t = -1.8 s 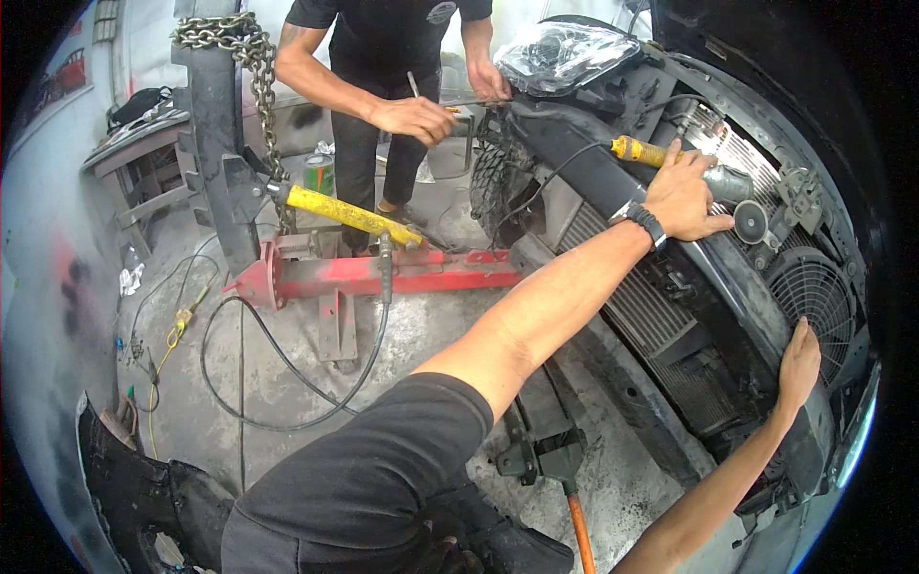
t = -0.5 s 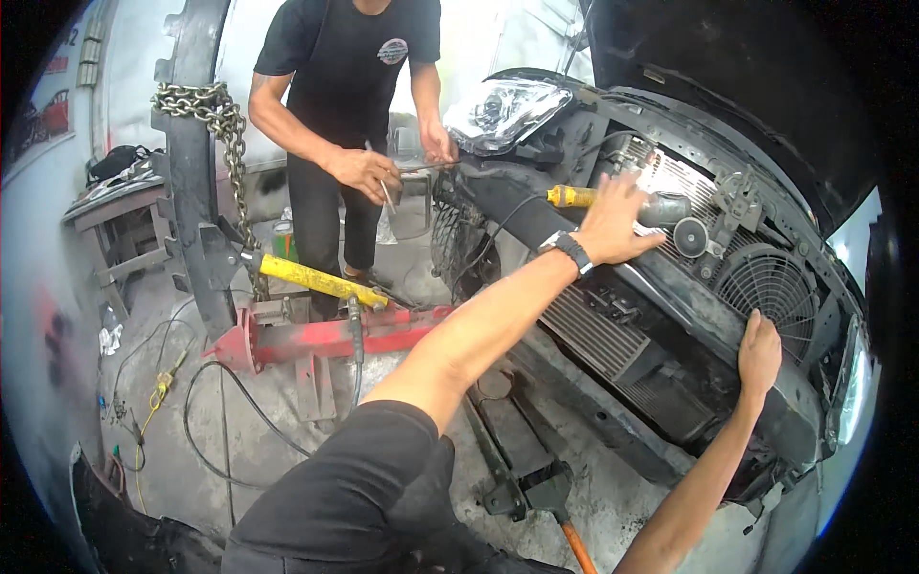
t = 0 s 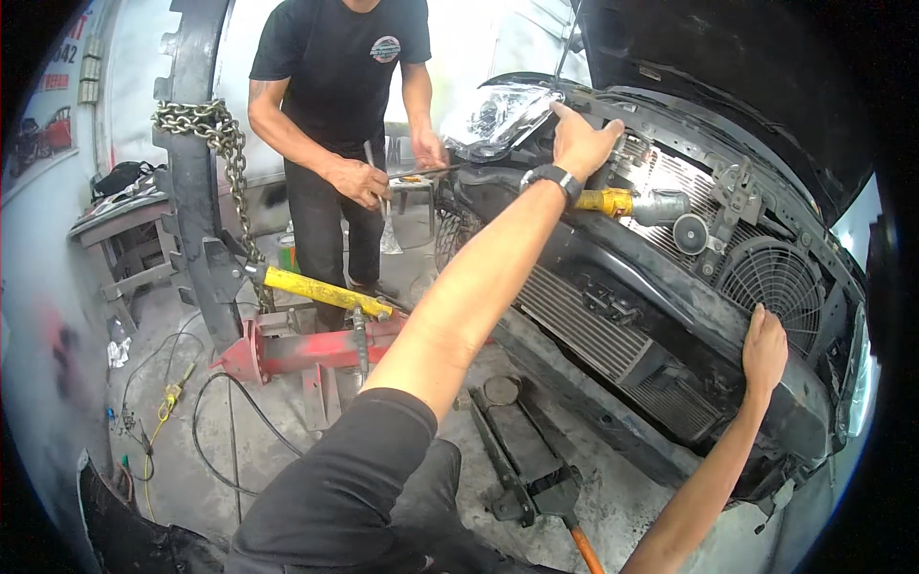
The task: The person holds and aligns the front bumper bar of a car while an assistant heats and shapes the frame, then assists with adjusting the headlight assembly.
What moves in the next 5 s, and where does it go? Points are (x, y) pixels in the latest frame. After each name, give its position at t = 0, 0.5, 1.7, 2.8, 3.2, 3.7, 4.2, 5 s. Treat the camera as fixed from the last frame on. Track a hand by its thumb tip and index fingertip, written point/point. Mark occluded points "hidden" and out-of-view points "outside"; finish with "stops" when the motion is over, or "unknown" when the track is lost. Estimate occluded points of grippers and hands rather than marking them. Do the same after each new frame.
black metal bumper bar: (653, 280) (658, 277) (672, 295) (667, 305) (692, 306) (658, 271) (625, 241) (668, 298)
left hand: (617, 126)/(542, 101) (625, 145)/(554, 110) (679, 263)/(647, 255) (680, 259)/(655, 251) (662, 235)/(636, 222) unknown
right hand: (761, 304)/(759, 322) (757, 303)/(758, 319) (762, 302)/(762, 315) (764, 305)/(766, 314) (744, 299)/(745, 307) unknown

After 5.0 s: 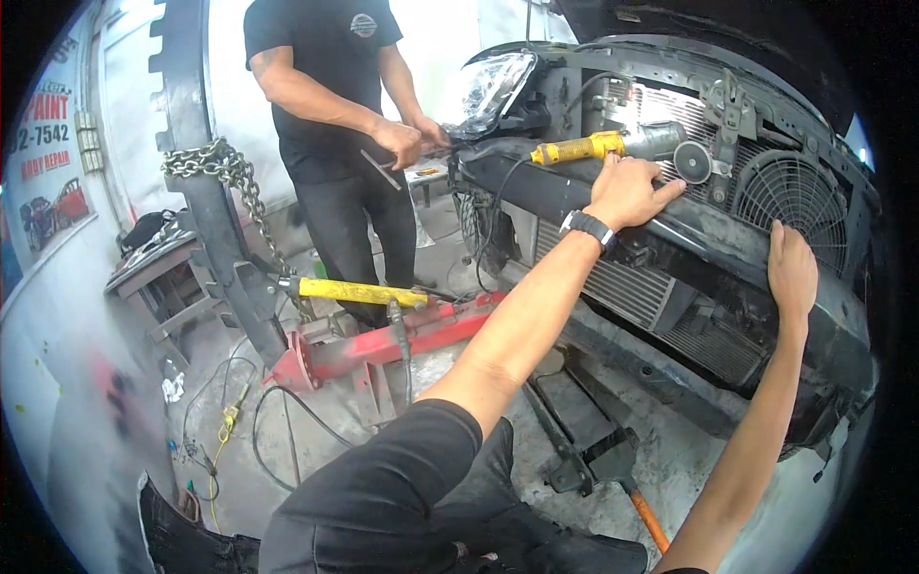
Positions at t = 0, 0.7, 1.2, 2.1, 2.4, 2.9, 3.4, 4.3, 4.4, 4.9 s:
black metal bumper bar: (686, 234) (684, 234) (687, 237) (695, 236) (695, 235) (712, 251) (701, 211) (700, 250) stops
left hand: (682, 187)/(654, 187) (681, 191)/(657, 185) (682, 192)/(659, 190) (682, 189)/(655, 187) (681, 189)/(656, 185) (656, 176)/(641, 171) (610, 138)/(622, 130) (706, 211)/(679, 190) stops
right hand: (778, 221)/(782, 238) (781, 223)/(786, 238) (782, 223)/(786, 239) (779, 222)/(783, 243) (779, 219)/(782, 239) (766, 236)/(763, 245) (746, 210)/(746, 208) (807, 242)/(814, 270) stops

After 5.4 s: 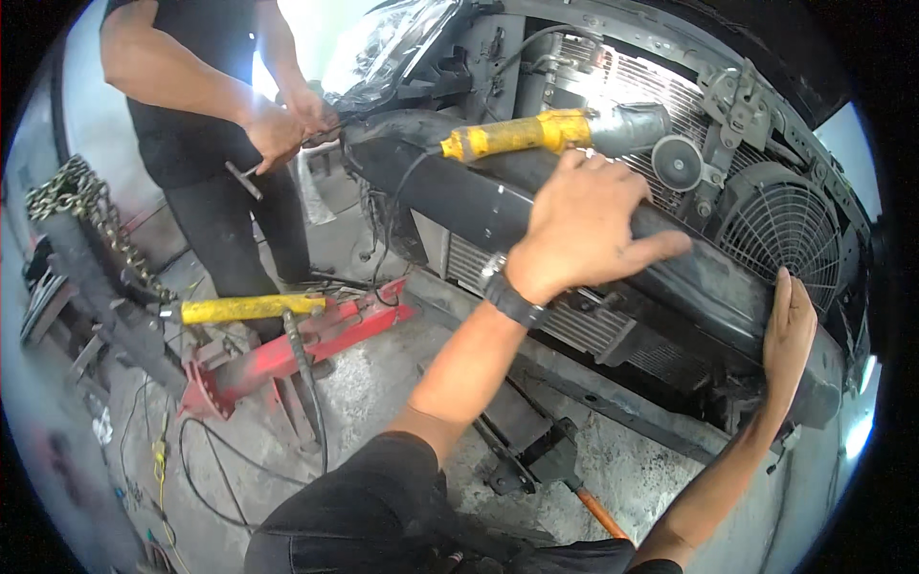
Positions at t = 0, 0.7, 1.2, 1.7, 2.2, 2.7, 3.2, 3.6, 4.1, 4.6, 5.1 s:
black metal bumper bar: (653, 265) (676, 283) (709, 296) (700, 294) (655, 256) (649, 232) stops
left hand: (670, 242)/(634, 199) (624, 196)/(595, 173) (511, 497)/(493, 473) (491, 533)/(472, 514) (502, 528)/(487, 502) (507, 530)/(493, 506) (503, 523)/(488, 500) (521, 530)/(509, 505) (519, 526)/(506, 502) (514, 525)/(503, 499) (510, 522)/(499, 497)
right hand: (782, 269)/(780, 289) (751, 264)/(751, 276) (745, 268)/(746, 269) (750, 265)/(753, 271) (749, 242)/(754, 260) (744, 229)/(743, 247) (734, 223)/(740, 246) (732, 225)/(738, 247) (733, 221)/(734, 238) stops

